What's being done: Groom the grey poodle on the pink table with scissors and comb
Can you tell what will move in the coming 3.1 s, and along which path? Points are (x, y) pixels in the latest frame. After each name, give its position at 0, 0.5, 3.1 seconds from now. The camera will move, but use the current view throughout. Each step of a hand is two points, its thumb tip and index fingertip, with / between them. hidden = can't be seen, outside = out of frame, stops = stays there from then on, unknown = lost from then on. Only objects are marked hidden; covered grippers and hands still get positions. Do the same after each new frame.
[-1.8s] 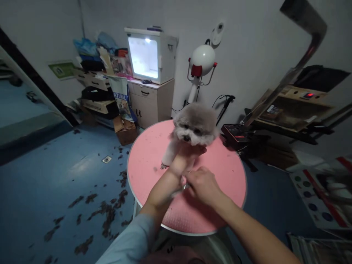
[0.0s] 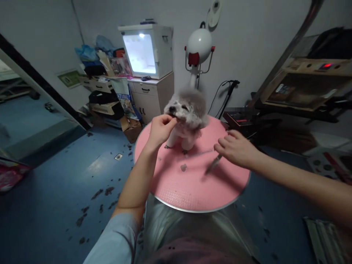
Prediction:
metal grooming scissors: (215, 162) (197, 149) (278, 140)
left hand: (177, 119)/(175, 124) (143, 119)/(147, 118) unknown
right hand: (221, 143)/(221, 147) (209, 142)/(210, 146) (269, 139)/(267, 147)

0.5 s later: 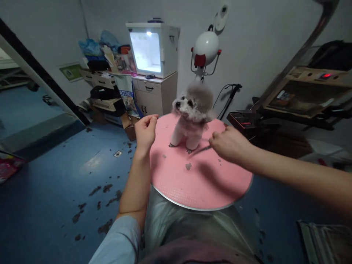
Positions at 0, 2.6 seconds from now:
metal grooming scissors: (205, 149) (281, 144)
right hand: (218, 143)/(218, 147) (274, 142)/(271, 150)

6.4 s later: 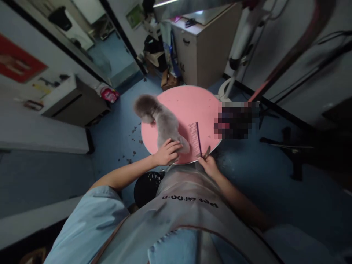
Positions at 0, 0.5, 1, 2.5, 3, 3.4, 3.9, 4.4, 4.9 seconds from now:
purple comb: (198, 139) (191, 149) (208, 191) (206, 150) stops
metal grooming scissors: (206, 154) (195, 164) (198, 204) (194, 153) (174, 149) (178, 152) (177, 153) (175, 151) (177, 156)
left hand: (178, 159)/(176, 159) (162, 150)/(174, 135) (176, 153)/(182, 151) (180, 141)/(182, 139) (187, 135)/(182, 135) (189, 136)/(183, 136) (189, 136)/(182, 136) (184, 134)/(179, 135) (168, 144)/(169, 140)
right hand: (195, 157)/(196, 161) (183, 162)/(185, 166) (187, 184)/(186, 186) (189, 153)/(186, 155) (172, 160)/(174, 156) (177, 165)/(178, 161) (179, 166)/(178, 161) (176, 165)/(176, 161) (177, 169)/(176, 164)

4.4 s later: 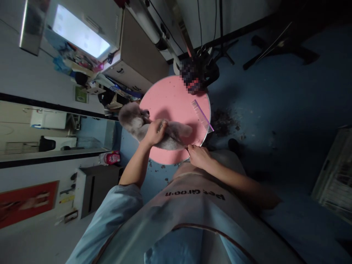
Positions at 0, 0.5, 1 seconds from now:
metal grooming scissors: (181, 144) (187, 145) (188, 143)
left hand: (166, 121)/(167, 127) (163, 141)/(163, 140) (168, 150)/(169, 146)

